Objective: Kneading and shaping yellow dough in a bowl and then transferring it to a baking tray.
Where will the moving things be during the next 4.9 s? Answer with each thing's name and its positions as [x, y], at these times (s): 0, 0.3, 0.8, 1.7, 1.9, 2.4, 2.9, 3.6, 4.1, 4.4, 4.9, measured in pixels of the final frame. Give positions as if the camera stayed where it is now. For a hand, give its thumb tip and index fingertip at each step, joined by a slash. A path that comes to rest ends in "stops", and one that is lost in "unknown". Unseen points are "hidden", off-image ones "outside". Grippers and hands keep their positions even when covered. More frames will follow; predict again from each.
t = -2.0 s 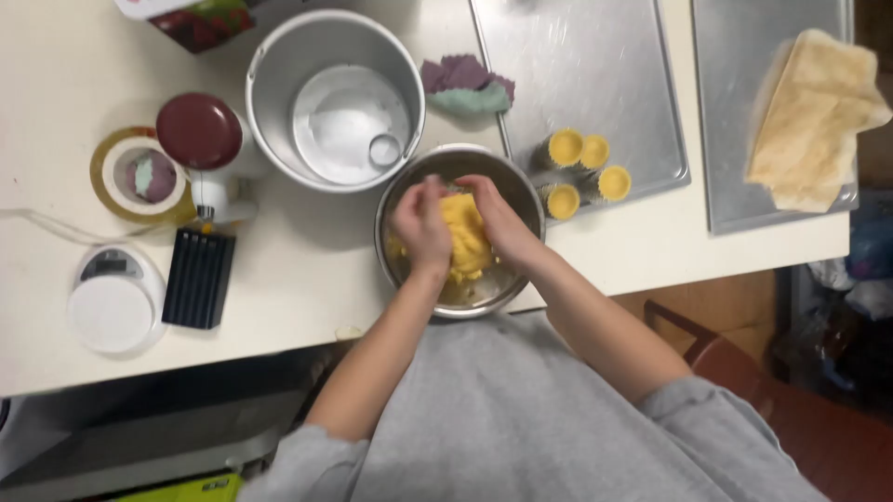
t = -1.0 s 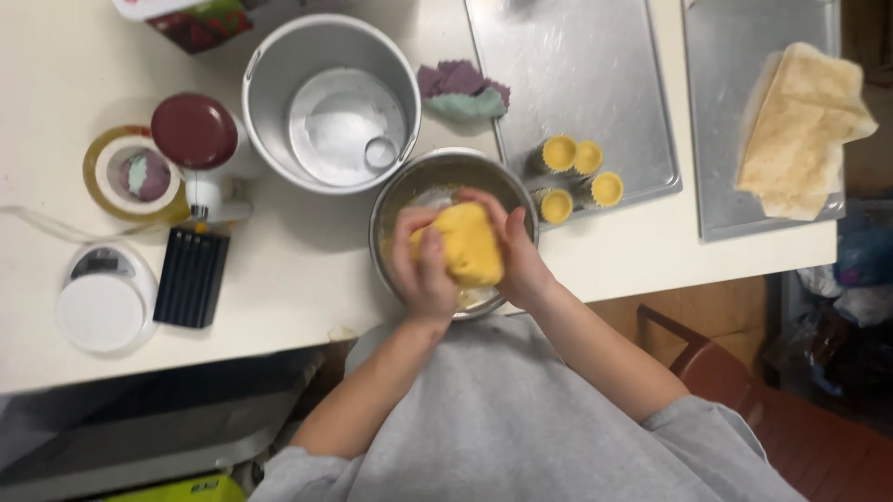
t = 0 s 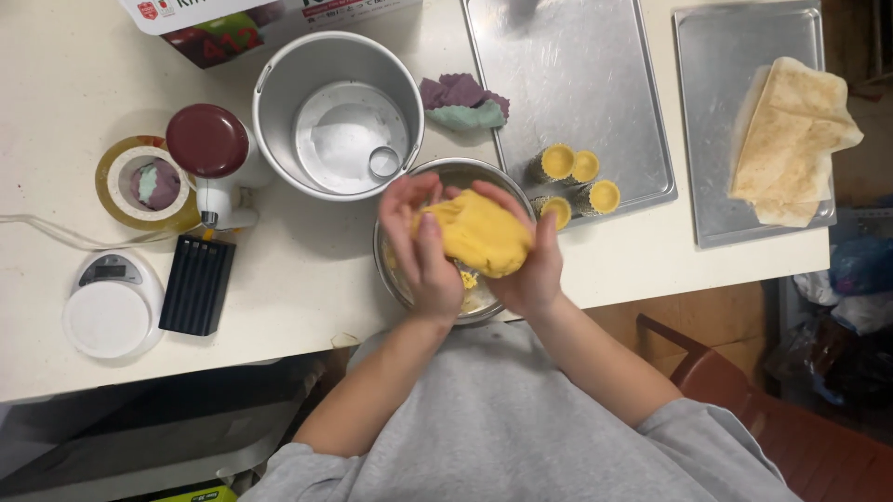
yellow dough ball: [477, 233] [499, 260] [484, 246] [485, 241] [490, 245] [477, 248] [496, 253] [453, 259] [491, 260] [494, 248] [495, 231]
left hand: [425, 217]/[403, 165] [529, 276]/[512, 218] [462, 224]/[473, 222] [438, 207]/[462, 223] [489, 230]/[474, 192] [475, 214]/[468, 228] [513, 274]/[497, 190] [419, 215]/[436, 228] [525, 264]/[499, 220] [516, 244]/[508, 243] [471, 193]/[482, 181]
right hand: [561, 208]/[478, 184] [520, 188]/[468, 209] [532, 197]/[472, 207] [538, 203]/[486, 192] [533, 204]/[465, 211] [502, 195]/[462, 219] [526, 201]/[475, 191] [531, 205]/[471, 192] [525, 219]/[464, 220] [513, 199]/[483, 219] [539, 181]/[483, 183]

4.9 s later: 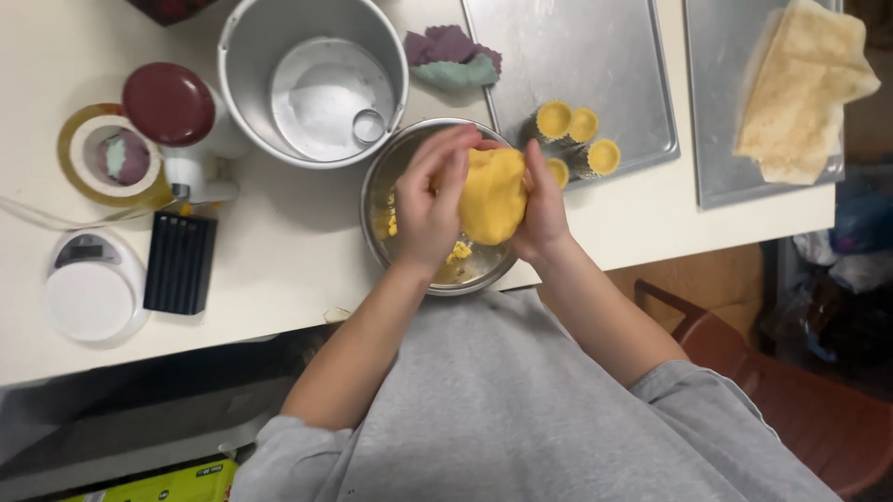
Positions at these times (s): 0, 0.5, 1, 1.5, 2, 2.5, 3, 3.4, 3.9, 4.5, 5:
yellow dough ball: [490, 195] [473, 210] [487, 185] [479, 211] [461, 199] [490, 231] [442, 172] [456, 185] [451, 172] [486, 188] [487, 198]
left hand: [462, 153]/[475, 141] [467, 166]/[453, 194] [462, 180]/[462, 137] [483, 217]/[464, 199] [442, 181]/[440, 179] [527, 258]/[508, 229] [381, 154]/[415, 145] [446, 160]/[436, 103] [413, 139]/[444, 124] [521, 162]/[497, 171] [457, 158]/[471, 147]
right hand: [536, 140]/[476, 144] [490, 165]/[467, 175] [548, 151]/[461, 152] [514, 150]/[453, 175] [542, 183]/[461, 130] [493, 160]/[466, 186] [493, 209]/[473, 101] [483, 209]/[455, 124] [479, 150]/[462, 102] [518, 126]/[471, 150] [528, 137]/[455, 156]

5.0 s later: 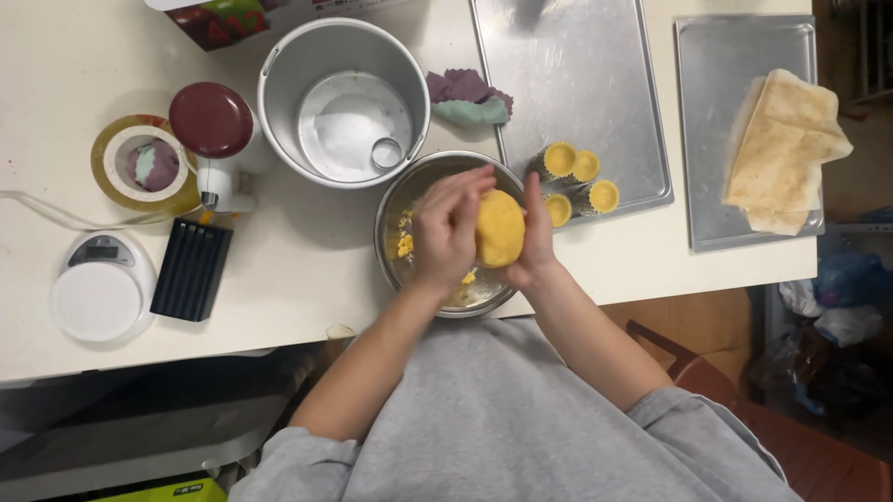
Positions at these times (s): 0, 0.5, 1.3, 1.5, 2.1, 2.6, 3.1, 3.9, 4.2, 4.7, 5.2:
yellow dough ball: [498, 229] [521, 249] [503, 242] [493, 259] [496, 235] [482, 227] [476, 212] [427, 280] [431, 274] [445, 262] [430, 290]
left hand: [478, 190]/[488, 181] [555, 262]/[539, 198] [525, 231]/[512, 192] [517, 223]/[499, 233] [519, 242]/[489, 188] [435, 220]/[403, 186] [417, 256]/[413, 263] [390, 243]/[386, 249] [399, 247]/[391, 254] [400, 238]/[397, 247] [400, 238]/[396, 242]
right hand: [538, 176]/[469, 188] [535, 191]/[512, 201] [552, 192]/[483, 192] [511, 202]/[480, 214] [542, 190]/[471, 191] [488, 200]/[485, 196] [464, 219]/[493, 187] [425, 292]/[417, 265] [434, 295]/[427, 259] [446, 280]/[448, 244] [439, 306]/[424, 274]

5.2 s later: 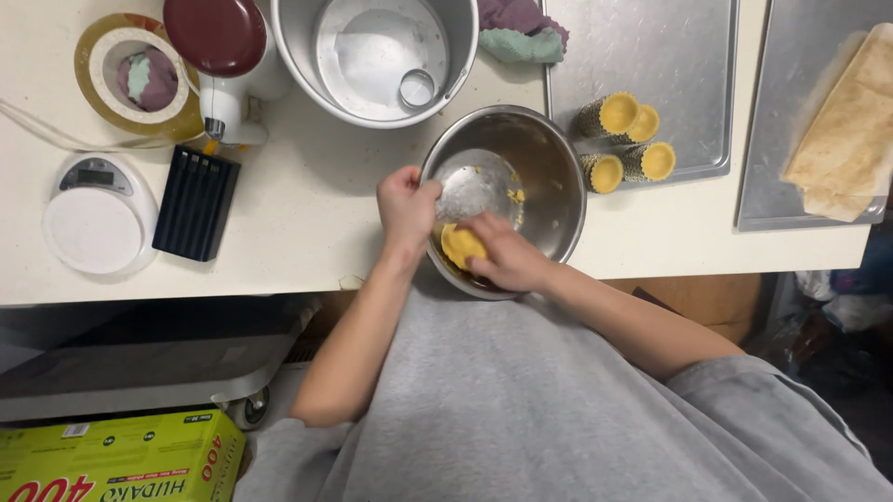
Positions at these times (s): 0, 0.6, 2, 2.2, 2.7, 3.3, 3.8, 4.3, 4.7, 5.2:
yellow dough ball: [463, 245] [535, 233] [559, 229] [577, 239] [555, 242] [553, 238] [553, 236] [552, 233] [554, 235] [561, 235]
left hand: [438, 184]/[434, 188] [533, 216]/[518, 162] [553, 204]/[554, 186] [579, 228]/[574, 185] [601, 251]/[575, 231] [371, 183]/[353, 167] [397, 162]/[393, 157] [483, 220]/[488, 209] [342, 105]/[328, 85] [326, 101]/[321, 89]
right hand: [471, 264]/[458, 227] [588, 173]/[512, 186] [613, 199]/[544, 176] [628, 199]/[550, 194] [578, 188]/[535, 216] [580, 194]/[543, 203] [578, 193]/[543, 203] [579, 193]/[546, 200] [584, 195]/[550, 202] [590, 195]/[555, 202]

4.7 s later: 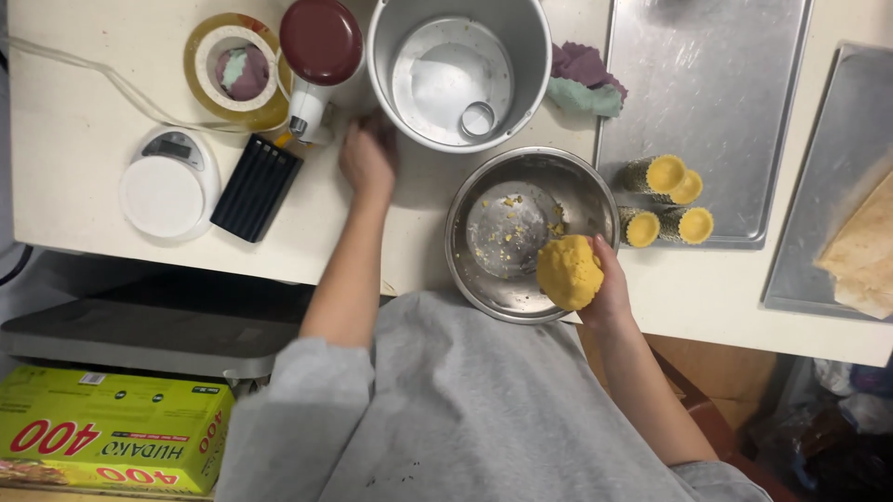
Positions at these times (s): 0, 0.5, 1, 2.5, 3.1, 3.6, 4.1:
large aluminium pot: [459, 64] [459, 64] [459, 64] [458, 10] [447, 41] stops
left hand: [388, 129]/[378, 110] [375, 123]/[371, 113] [447, 184]/[448, 179] [505, 132]/[499, 129] [448, 205]/[437, 196] [422, 207]/[419, 209] [439, 184]/[436, 185]

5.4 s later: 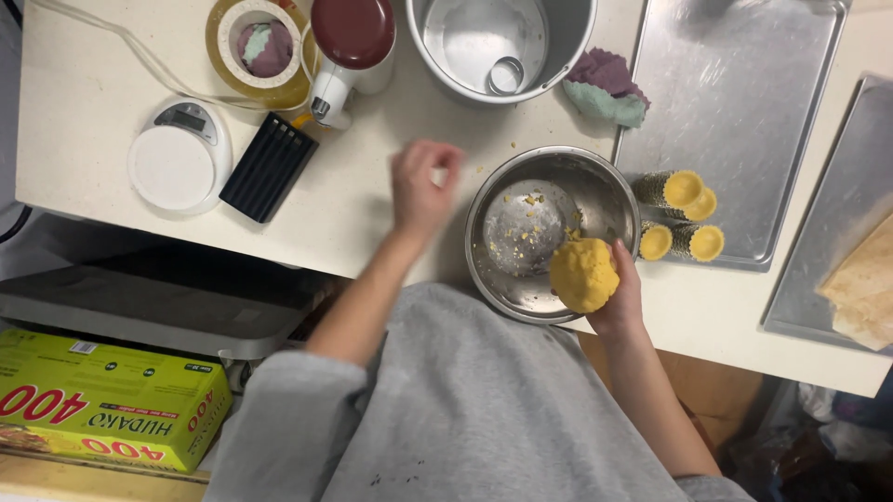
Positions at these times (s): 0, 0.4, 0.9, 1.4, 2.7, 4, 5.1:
yellow dough ball: [583, 275] [594, 268] [515, 196] [497, 224] [554, 248] [526, 252] [555, 238]
steel mixing bowl: [553, 234] [553, 234] [545, 235] [547, 229] [529, 242] stops
left hand: [456, 160]/[456, 159] [531, 246]/[522, 232] [489, 187]/[488, 167] [491, 182]/[489, 163] [542, 245]/[549, 197] [537, 213]/[535, 215] [537, 215]/[530, 213]
right hand: [620, 243]/[584, 241] [632, 240]/[598, 237] [498, 207]/[521, 174] [481, 240]/[493, 201] [603, 200]/[540, 203] [566, 223]/[518, 226] [636, 227]/[562, 196]

